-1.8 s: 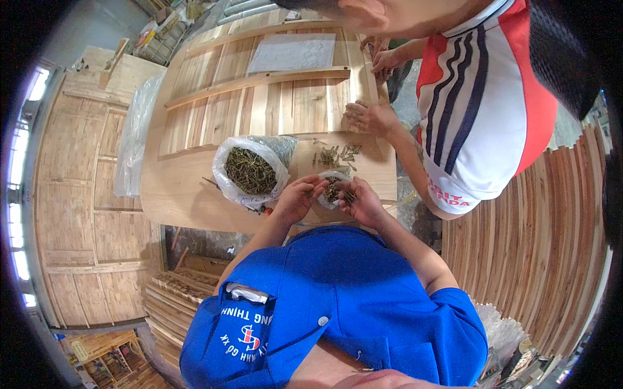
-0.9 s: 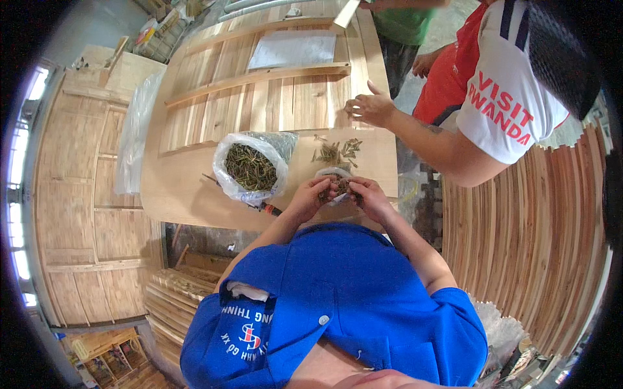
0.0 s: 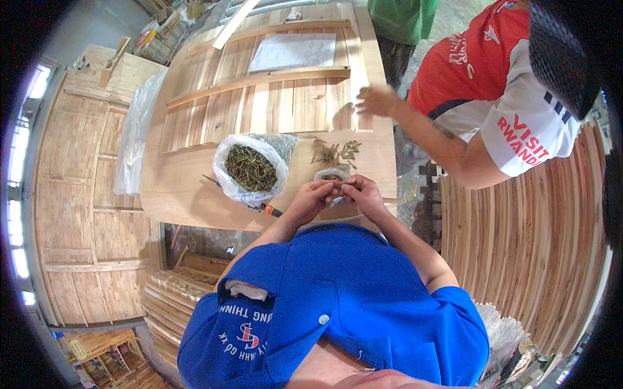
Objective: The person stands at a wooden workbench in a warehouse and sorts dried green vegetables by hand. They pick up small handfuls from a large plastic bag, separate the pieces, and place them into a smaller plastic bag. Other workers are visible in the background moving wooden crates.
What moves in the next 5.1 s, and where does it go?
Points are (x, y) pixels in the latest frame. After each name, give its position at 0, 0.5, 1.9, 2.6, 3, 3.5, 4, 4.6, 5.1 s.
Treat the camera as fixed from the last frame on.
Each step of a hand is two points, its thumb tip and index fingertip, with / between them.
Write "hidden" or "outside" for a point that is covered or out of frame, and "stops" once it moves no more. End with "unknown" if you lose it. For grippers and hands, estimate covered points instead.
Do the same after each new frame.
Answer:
handful of small olive-colored pieces: (349, 195) (349, 199) (365, 197) (363, 193) (357, 193) (352, 191) (351, 193) (355, 195) (355, 196)
left hand: (331, 184)/(339, 183) (332, 183)/(333, 182) (334, 156)/(330, 155) (326, 172)/(333, 172) (332, 174)/(341, 176) (331, 176)/(342, 177) (334, 177)/(344, 178) (340, 179)/(340, 178) (338, 169)/(335, 168)
right hand: (344, 185)/(342, 185) (343, 185)/(342, 185) (363, 185)/(359, 182) (361, 181)/(356, 180) (357, 180)/(353, 178) (346, 181)/(348, 181) (347, 183)/(348, 184) stops

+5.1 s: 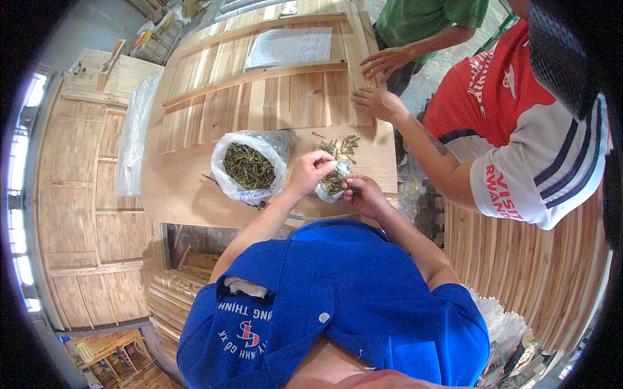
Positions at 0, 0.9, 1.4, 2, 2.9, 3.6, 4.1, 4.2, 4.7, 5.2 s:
left hand: (335, 165)/(332, 164) (326, 171)/(324, 169) (323, 168)/(318, 167) (326, 147)/(321, 146) (324, 175)/(330, 171) (329, 176)/(335, 167) (329, 175)/(337, 168) (330, 175)/(337, 168) (331, 177)/(334, 178) (329, 170)/(325, 170)

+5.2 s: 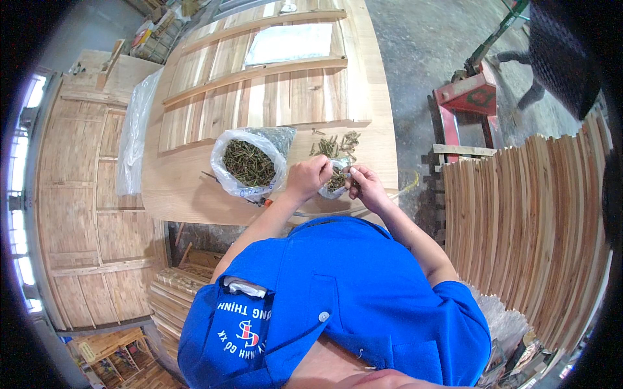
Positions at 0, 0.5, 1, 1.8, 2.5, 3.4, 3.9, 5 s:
small thin olive-colored piece: hidden hidden hidden (352, 171) (345, 172) (335, 158) (324, 142) hidden
left hand: (331, 165)/(327, 166) (329, 148)/(324, 150) (322, 145)/(328, 140) (332, 168)/(337, 165) (337, 170)/(340, 170) (336, 157)/(327, 161) (328, 149)/(325, 148) (340, 173)/(343, 176)
right hand: (351, 171)/(346, 171) (358, 174)/(356, 176) (357, 175)/(353, 172) (356, 170)/(354, 171) (353, 172)/(351, 171) (353, 177)/(349, 171) (368, 177)/(364, 166) (367, 167)/(360, 162)

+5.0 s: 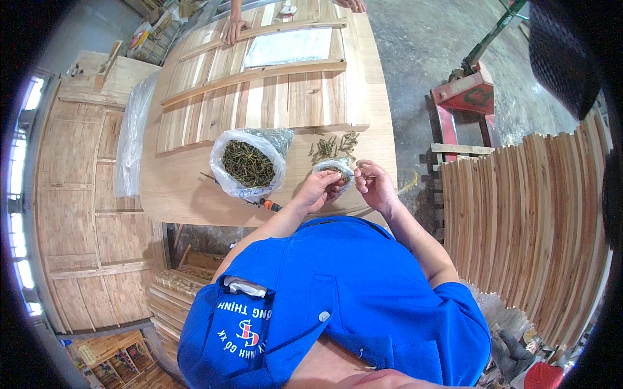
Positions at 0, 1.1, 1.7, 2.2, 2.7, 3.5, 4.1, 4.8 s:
small thin olive-colored piece: (354, 167) (350, 177) (341, 161) (342, 160) (333, 147) hidden hidden hidden
small thin olive-colored piece: hidden hidden hidden hidden (362, 171) (351, 164) (350, 174) (348, 177)
left hand: (339, 173)/(342, 177) (347, 178)/(346, 181) (342, 161)/(334, 165) (341, 165)/(334, 165) (335, 150)/(329, 150) (327, 162)/(334, 160) (337, 172)/(342, 171) (340, 174)/(340, 172)
right hand: (366, 167)/(358, 163) (367, 172)/(361, 173) (353, 174)/(347, 174) (356, 173)/(350, 166) (368, 173)/(360, 171) (356, 167)/(357, 168) (355, 173)/(357, 173) (353, 179)/(355, 179)

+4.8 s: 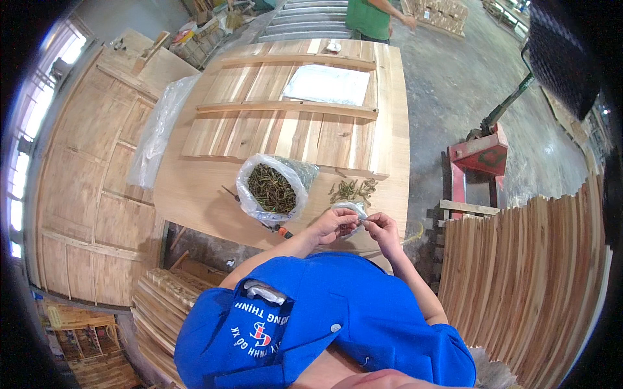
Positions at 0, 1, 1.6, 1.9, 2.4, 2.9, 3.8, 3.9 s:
small thin olive-colored piece: (361, 220) (343, 184) hidden hidden hidden hidden hidden hidden
small thin olive-colored piece: hidden hidden (372, 220) (368, 220) (370, 215) (361, 217) (345, 194) (345, 190)
left hand: (355, 216)/(355, 214) (345, 184)/(336, 185) (343, 200)/(352, 194) (346, 209)/(353, 206) (351, 213)/(354, 212) (351, 212)/(352, 213) (349, 197)/(341, 198) (348, 194)/(340, 195)
right hand: (366, 222)/(367, 223) (375, 224)/(377, 212) (378, 227)/(378, 217) (377, 225)/(377, 218) (377, 215)/(375, 216) (366, 218)/(365, 219) stops

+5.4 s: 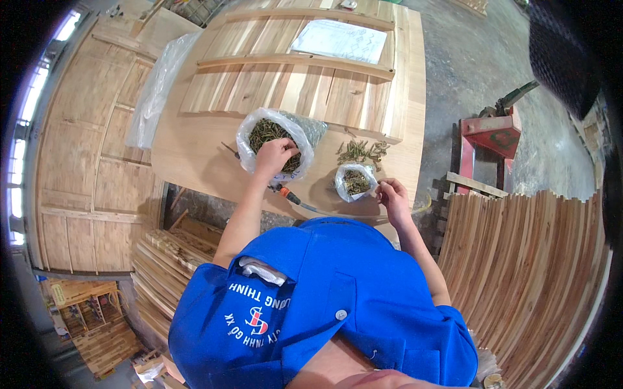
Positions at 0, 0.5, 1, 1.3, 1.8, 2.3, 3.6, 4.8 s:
small thin olive-colored piece: (294, 149) (291, 145) (355, 180) (361, 182) (364, 183) (365, 182) (353, 145) hidden
left hand: (298, 150)/(293, 147) (296, 148)/(294, 149) (352, 181)/(356, 181) (350, 180)/(356, 178) (356, 177)/(356, 180) (357, 176)/(357, 180) (356, 145)/(349, 143) (291, 152)/(288, 145)
right hand: (383, 182)/(380, 183) (380, 183)/(375, 181) (380, 184)/(379, 182) (379, 185)/(375, 182) (375, 185)/(374, 183) (374, 185)/(372, 184) (375, 184)/(368, 183) (368, 186)/(365, 185)

